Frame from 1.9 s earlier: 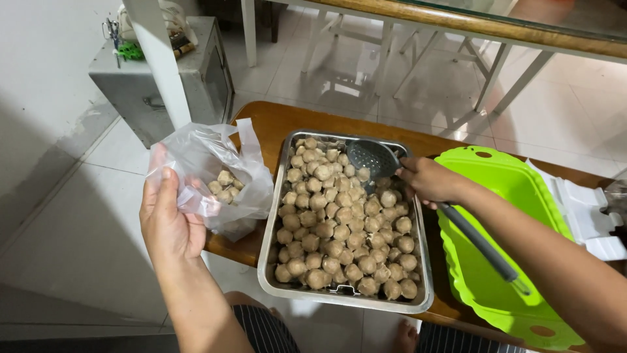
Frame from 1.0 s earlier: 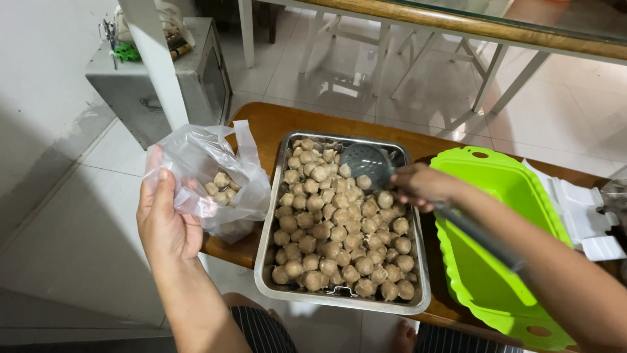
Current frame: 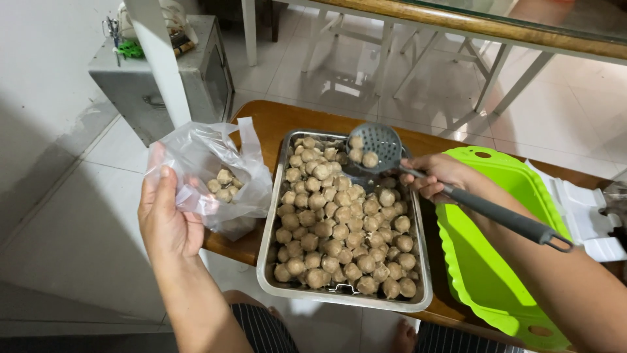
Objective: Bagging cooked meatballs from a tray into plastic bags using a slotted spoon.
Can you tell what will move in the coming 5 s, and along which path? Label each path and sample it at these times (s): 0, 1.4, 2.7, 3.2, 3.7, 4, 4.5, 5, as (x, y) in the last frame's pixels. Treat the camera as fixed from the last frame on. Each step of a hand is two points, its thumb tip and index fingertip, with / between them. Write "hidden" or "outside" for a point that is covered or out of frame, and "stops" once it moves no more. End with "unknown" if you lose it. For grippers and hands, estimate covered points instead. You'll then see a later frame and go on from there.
gray slotted spoon: (447, 190) (420, 194) (422, 189) (444, 184) (438, 194) (426, 189) (420, 177) (301, 195)
scoop of meatballs: hidden hidden hidden hidden (343, 161) (342, 156) (331, 126) hidden
left hand: (166, 169)/(155, 152) (158, 170)/(148, 152) (160, 171)/(150, 155) (158, 172)/(148, 156) (158, 172)/(147, 156) (157, 171)/(146, 155) (160, 171)/(149, 154) (151, 174)/(141, 157)
right hand: (402, 161)/(402, 170) (374, 162)/(373, 145) (385, 171)/(383, 175) (398, 169)/(401, 172) (393, 173)/(395, 178) (381, 169)/(379, 174) (374, 144)/(371, 150) (258, 151)/(256, 147)

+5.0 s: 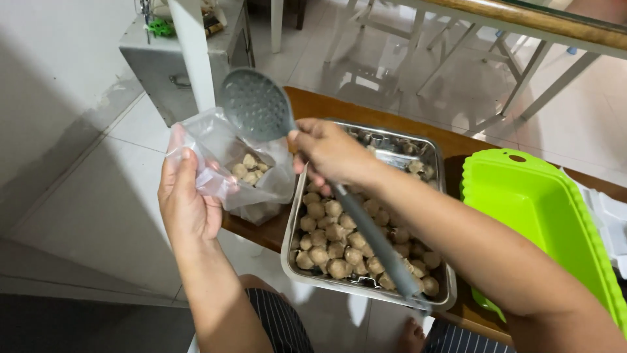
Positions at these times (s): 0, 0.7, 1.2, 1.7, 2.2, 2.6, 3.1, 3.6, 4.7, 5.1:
gray slotted spoon: (331, 184) (434, 180) (457, 209) (458, 210) (464, 208) (463, 200) (462, 197) (472, 180) (463, 193) (441, 223)
scoop of meatballs: hidden hidden hidden hidden hidden hidden (383, 171) (374, 132) hidden hidden
right hand: (293, 136)/(289, 132) (414, 166)/(411, 149) (422, 175)/(419, 174) (421, 176)/(416, 170) (426, 177)/(420, 175) (428, 165)/(429, 174) (423, 171)/(425, 184) (424, 149)/(423, 160) (433, 180)/(426, 158) (468, 280)/(449, 217)

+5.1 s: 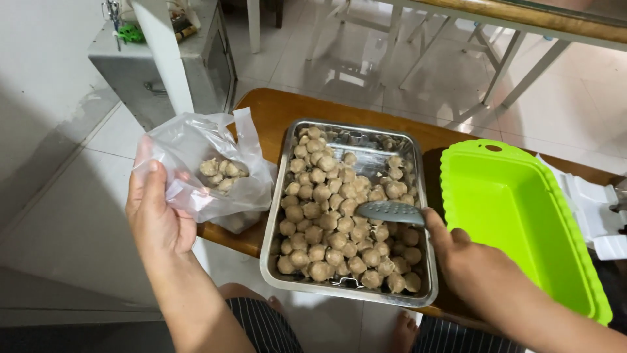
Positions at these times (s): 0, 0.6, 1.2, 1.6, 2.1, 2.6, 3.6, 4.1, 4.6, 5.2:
gray slotted spoon: (421, 218) (424, 214) (435, 196) (447, 201) (451, 196) (467, 204) (312, 182) (449, 180) (432, 199) (452, 204)
right hand: (450, 273)/(429, 212) (413, 234)/(410, 197) (417, 172)/(421, 155) (417, 173)/(415, 181) (412, 173)/(407, 182) (422, 177)/(419, 184) (264, 139)/(265, 137) (411, 138)/(409, 133) (418, 172)/(417, 165) (417, 178)/(408, 185)

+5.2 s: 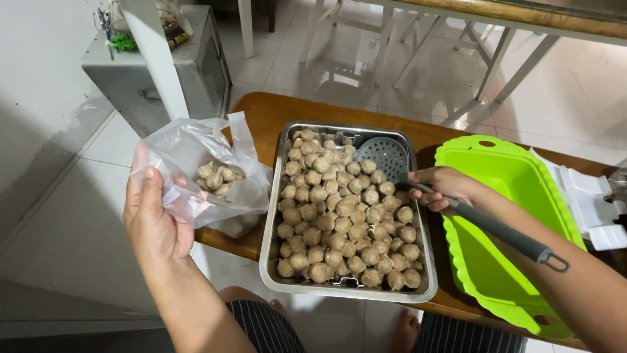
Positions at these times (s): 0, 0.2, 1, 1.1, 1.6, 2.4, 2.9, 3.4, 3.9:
gray slotted spoon: (449, 200) (452, 198) (373, 179) (334, 187) (391, 173) (425, 197) (442, 199) (444, 196) (437, 184)
scoop of meatballs: (372, 172) (373, 166) (254, 128) (220, 141) hidden hidden hidden hidden hidden
scoop of meatballs: hidden hidden hidden hidden hidden hidden (361, 166) (364, 155) (339, 130)
right hand: (413, 176)/(405, 183) (417, 177)/(405, 182) (316, 139)/(305, 147) (281, 141)/(273, 147) (343, 125)/(339, 122) (396, 173)/(396, 155) (406, 177)/(400, 184) (407, 171)/(398, 177) (387, 150)/(381, 157)

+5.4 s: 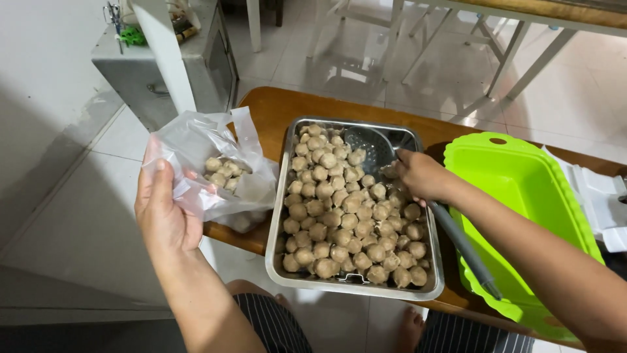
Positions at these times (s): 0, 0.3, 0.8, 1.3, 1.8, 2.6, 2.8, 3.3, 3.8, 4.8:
gray slotted spoon: (429, 201) (441, 194) (440, 192) (454, 187) (351, 168) (408, 179) (412, 184) (455, 201) (444, 203) (453, 186)
scoop of meatballs: (357, 157) (357, 159) (358, 159) (364, 150) (241, 123) hidden hidden hidden hidden hidden
scoop of meatballs: hidden hidden hidden hidden hidden hidden hidden hidden (372, 172) (365, 145)
right hand: (392, 170)/(394, 159) (406, 170)/(400, 178) (401, 166)/(396, 173) (409, 161)/(405, 167) (302, 121)/(294, 128) (386, 161)/(378, 140) (406, 177)/(387, 147) (424, 166)/(425, 156) (408, 176)/(407, 176) (409, 165)/(399, 169)

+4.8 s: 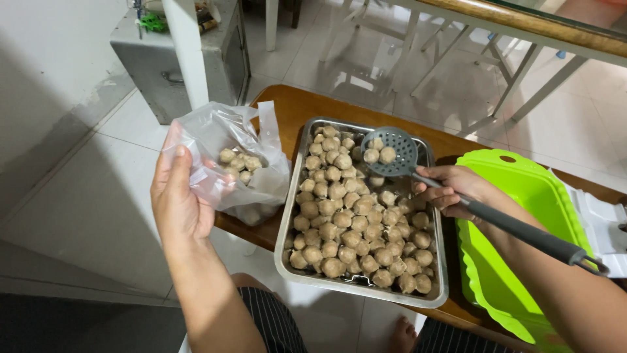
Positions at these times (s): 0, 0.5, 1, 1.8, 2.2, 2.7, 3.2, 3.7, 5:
gray slotted spoon: (462, 199) (358, 179) (421, 180) (442, 217) (434, 208) (457, 200) (356, 181) (412, 179) (451, 201)
scoop of meatballs: (378, 152) (253, 123) hidden hidden hidden hidden hidden hidden hidden
scoop of meatballs: hidden hidden hidden hidden (357, 169) (370, 152) (250, 130) hidden hidden
right hand: (421, 175)/(410, 178) (308, 136)/(300, 140) (380, 131)/(378, 128) (411, 186)/(410, 184) (399, 181)/(391, 185) (414, 167)/(407, 174) (309, 136)/(301, 140) (374, 124)/(374, 112) (436, 176)/(435, 159)

